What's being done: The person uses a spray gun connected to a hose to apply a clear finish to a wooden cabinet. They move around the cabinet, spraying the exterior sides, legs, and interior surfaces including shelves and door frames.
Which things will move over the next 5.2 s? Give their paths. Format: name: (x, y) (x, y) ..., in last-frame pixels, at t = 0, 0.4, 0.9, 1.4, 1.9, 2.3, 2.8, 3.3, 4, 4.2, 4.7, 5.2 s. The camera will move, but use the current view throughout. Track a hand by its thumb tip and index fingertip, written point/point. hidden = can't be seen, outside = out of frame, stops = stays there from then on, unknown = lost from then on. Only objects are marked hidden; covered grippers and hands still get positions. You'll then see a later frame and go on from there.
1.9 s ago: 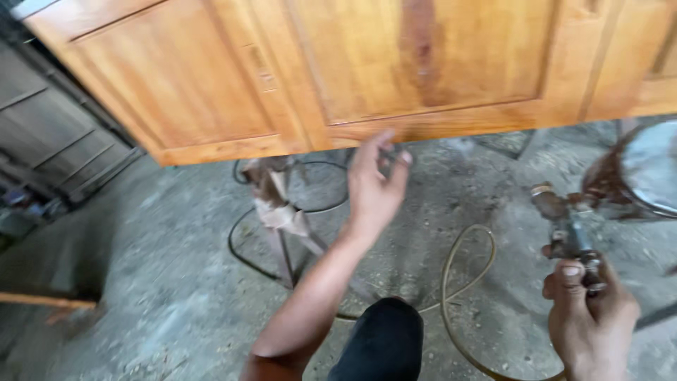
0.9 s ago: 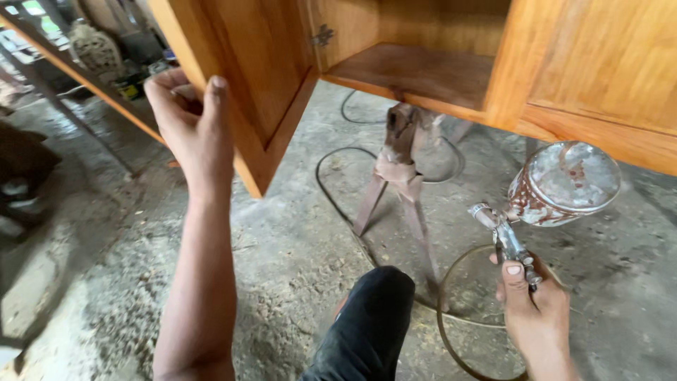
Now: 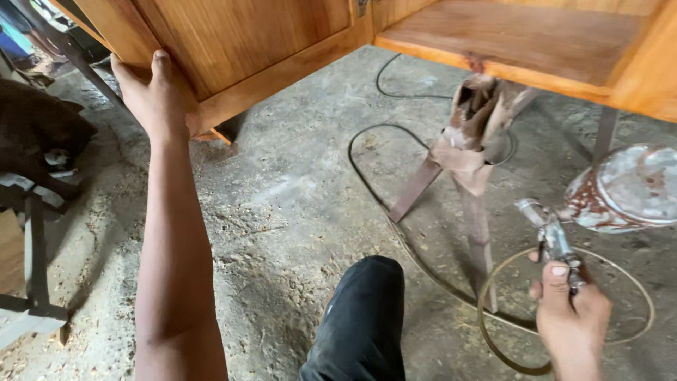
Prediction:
metal spray gun with paint cup: (571, 214) (433, 137) (359, 148) (310, 138) outside outside outside outside outside outside (267, 29) (263, 94)
yellowish air hose: (483, 302) (471, 232) (408, 200) (345, 255) (288, 217) outside outside outside outside outside (272, 156) (317, 180)
paneled wooden cabinet door: (238, 42) (257, 10) stops
left hand: (163, 56)/(115, 47) (322, 188)/(297, 163) (316, 224)/(298, 205) (402, 292)/(409, 281) (306, 262)/(307, 259) (89, 93)/(123, 107) outside outside (156, 138)/(169, 113) (145, 176)/(148, 155) (227, 204)/(207, 216) (246, 207)/(235, 205)
right hand: (553, 262)/(539, 257) (416, 167)/(403, 170) (355, 191)/(346, 185) (328, 181)/(320, 190) outside outside outside outside unknown

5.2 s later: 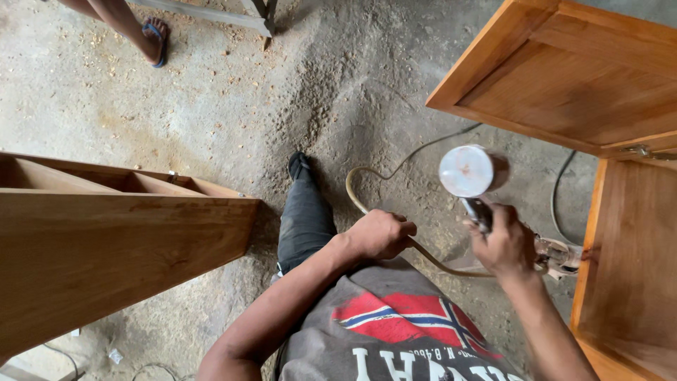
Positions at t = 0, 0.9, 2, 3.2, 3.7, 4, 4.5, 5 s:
metal spray gun with paint cup: (471, 185) (474, 204) (503, 218) (515, 212) outside (594, 239) (613, 227) outside
yellowish air hose: (432, 259) (439, 262) (452, 267) (458, 272) (487, 262) (479, 271) (481, 279) (494, 276)
left hand: (409, 244)/(407, 236) (419, 251)/(418, 242) (435, 257)/(431, 248) (442, 255)/(440, 248) (454, 249)/(454, 241) (461, 259)/(458, 252) (461, 265)/(459, 257) (469, 263)/(468, 254)
right hand: (467, 218)/(487, 205) (473, 232)/(494, 222) (495, 244)/(519, 233) (510, 247)/(532, 233) (640, 277)/(669, 255) (568, 259)/(600, 245) (584, 254)/(617, 249) (629, 274)/(674, 257)

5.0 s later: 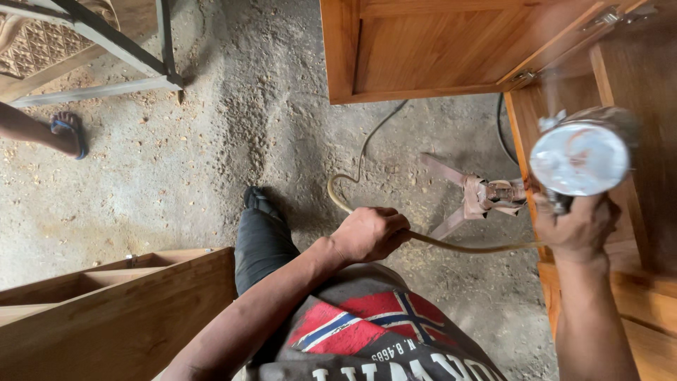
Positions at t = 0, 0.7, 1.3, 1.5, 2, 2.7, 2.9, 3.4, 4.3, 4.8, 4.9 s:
metal spray gun with paint cup: (577, 159) (600, 143) (556, 153) (518, 158) (669, 134) (605, 98) (515, 131) (453, 145) (286, 151) (259, 94) (267, 101)
yellowish air hose: (434, 241) (437, 245) (435, 249) (434, 254) (423, 229) (365, 216) (353, 215) (339, 220) (182, 60) (184, 15) (186, 22)
left hand: (407, 239)/(404, 230) (409, 242)/(404, 235) (412, 245)/(408, 237) (412, 246)/(407, 238) (391, 226)/(390, 219) (330, 206)/(330, 197) (325, 208)/(326, 200) (324, 207)/(321, 200) (187, 60)/(196, 57) (179, 90)/(178, 85) (179, 95)/(179, 90)
right hand: (542, 192)/(574, 161) (558, 180)/(596, 164) (527, 186)/(553, 184) (507, 197)/(531, 183) (606, 182)/(637, 160) (566, 157)/(548, 160) (494, 192)/(477, 185) (432, 179)/(431, 181) (209, 158)/(227, 152) (227, 122)/(257, 131) (240, 127)/(264, 136)

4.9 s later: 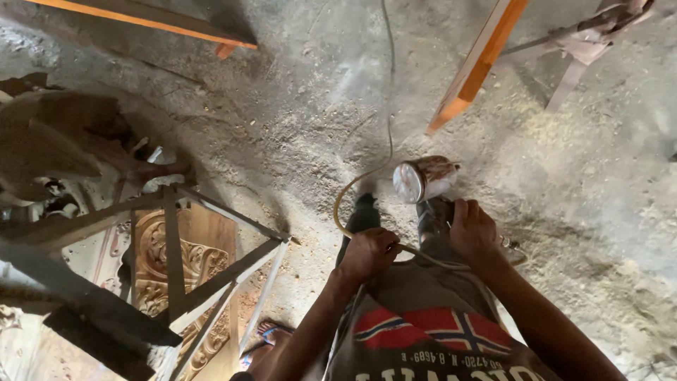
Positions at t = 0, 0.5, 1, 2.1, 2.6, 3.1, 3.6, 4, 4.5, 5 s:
metal spray gun with paint cup: (426, 183) (429, 176) (638, 264) (587, 154) outside outside outside outside outside outside
yellowish air hose: (338, 206) (316, 187) (391, 244) (525, 121) (518, 80) (545, 103) (539, 44) (527, 19) (522, 33) (522, 38)
left hand: (402, 246)/(396, 244) (371, 240)/(365, 235) (383, 233)/(388, 223) (496, 174)/(496, 165) (559, 112)/(555, 104) (523, 98)/(527, 86) (531, 59)/(523, 46) (518, 49)/(515, 32) (512, 62)/(511, 47) (508, 62)/(507, 51)
right hand: (437, 217)/(457, 204) (420, 214)/(439, 210) (543, 302)/(579, 269) (562, 148)/(564, 139) (630, 37)/(612, 35) (632, 11)/(613, 10) outside outside outside outside

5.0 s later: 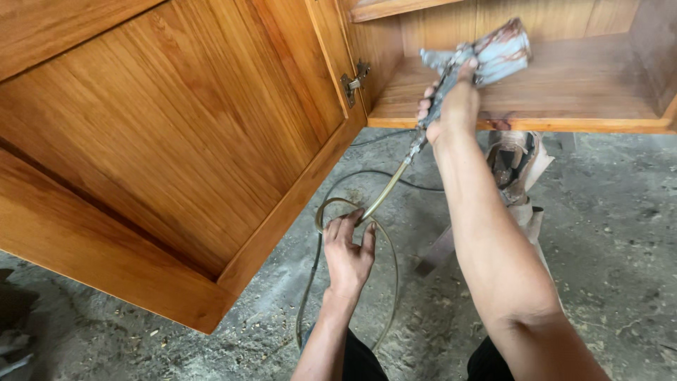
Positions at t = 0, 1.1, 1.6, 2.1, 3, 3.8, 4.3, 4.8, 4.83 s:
metal spray gun with paint cup: (471, 61) (467, 59) (457, 88) (508, 157) (474, 169) (450, 80) (467, 75) (451, 81) (451, 79)
yellowish air hose: (381, 197) (380, 210) (394, 240) (459, 303) (444, 306) (436, 224) (435, 224) (461, 238) (460, 239)
left hand: (370, 227)/(360, 210) (375, 237)/(363, 221) (394, 257)/(386, 240) (445, 257)/(432, 223) (455, 225)/(466, 216) (417, 226)/(412, 216) (427, 228)/(422, 216) (443, 240)/(440, 223) (442, 240)/(438, 224)
right hand: (479, 58)/(441, 84) (484, 64)/(436, 89) (467, 85)/(426, 107) (477, 211)/(467, 210) (471, 240)/(470, 244) (445, 102)/(472, 106) (450, 86)/(475, 78) (452, 95)/(487, 93) (454, 93)/(486, 91)

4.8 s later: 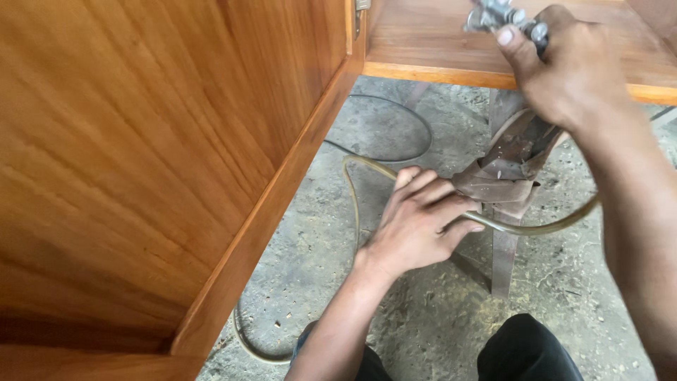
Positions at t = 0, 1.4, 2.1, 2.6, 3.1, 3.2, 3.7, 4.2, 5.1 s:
metal spray gun with paint cup: (502, 16) (602, 54) (625, 18) outside outside outside outside outside outside
yellowish air hose: (502, 228) (483, 233) (497, 245) (493, 247) (530, 250) (530, 244) (534, 265) (562, 276) (621, 285)
left hand: (478, 229)/(474, 209) (489, 240)/(477, 213) (489, 244)/(476, 217) (480, 251)/(466, 219) (506, 243)/(498, 217) (507, 239)/(496, 216) (507, 256)/(502, 231) (524, 266)/(521, 240) (541, 265)/(539, 240)
right hand: (507, 35)/(542, 39) (589, 47)/(577, 50) (611, 38)/(592, 60) (532, 13)/(520, 31) (602, 27)/(633, 55) (602, 26)/(658, 37) (597, 47)/(675, 42) (661, 45)/outside outside

